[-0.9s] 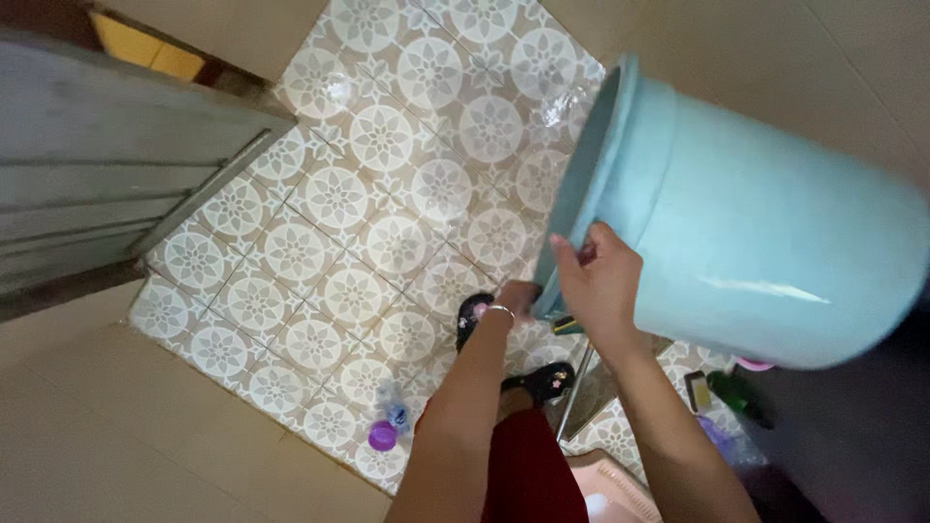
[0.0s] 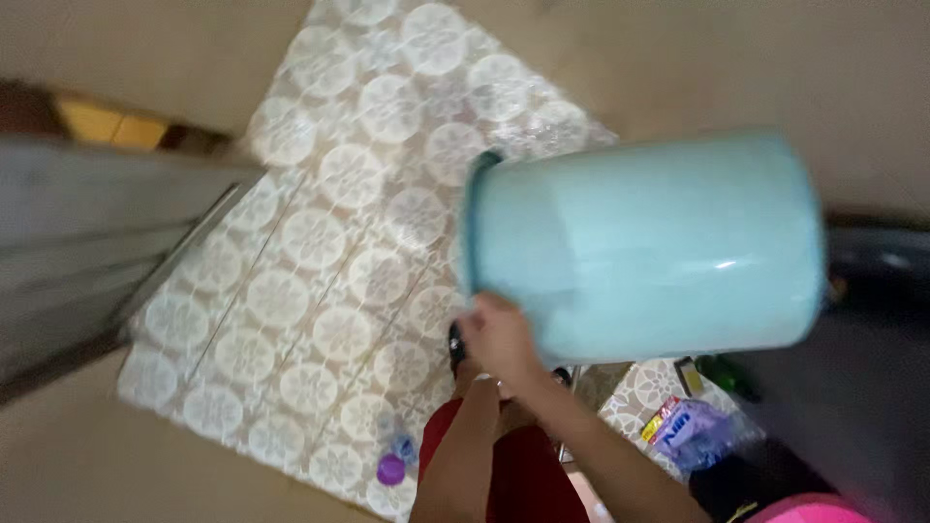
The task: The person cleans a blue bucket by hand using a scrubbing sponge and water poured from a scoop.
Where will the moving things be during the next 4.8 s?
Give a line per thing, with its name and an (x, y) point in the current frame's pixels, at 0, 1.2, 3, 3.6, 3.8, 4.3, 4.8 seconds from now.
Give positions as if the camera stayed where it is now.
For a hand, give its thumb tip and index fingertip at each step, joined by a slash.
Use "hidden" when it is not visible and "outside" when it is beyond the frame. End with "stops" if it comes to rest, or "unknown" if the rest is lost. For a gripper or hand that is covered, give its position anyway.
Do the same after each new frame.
light blue plastic bucket: (639, 250) (580, 199) (629, 186) (635, 176) stops
left hand: (520, 322)/(529, 325) (540, 283)/(531, 277) (597, 285)/(577, 239) (715, 367)/(722, 334) (671, 349)/(677, 321) (685, 335)/(677, 312) (740, 225)/(740, 220)
right hand: (464, 319)/(469, 319) (681, 269)/(682, 267) (843, 361)/(866, 355) outside/(911, 371) outside outside outside

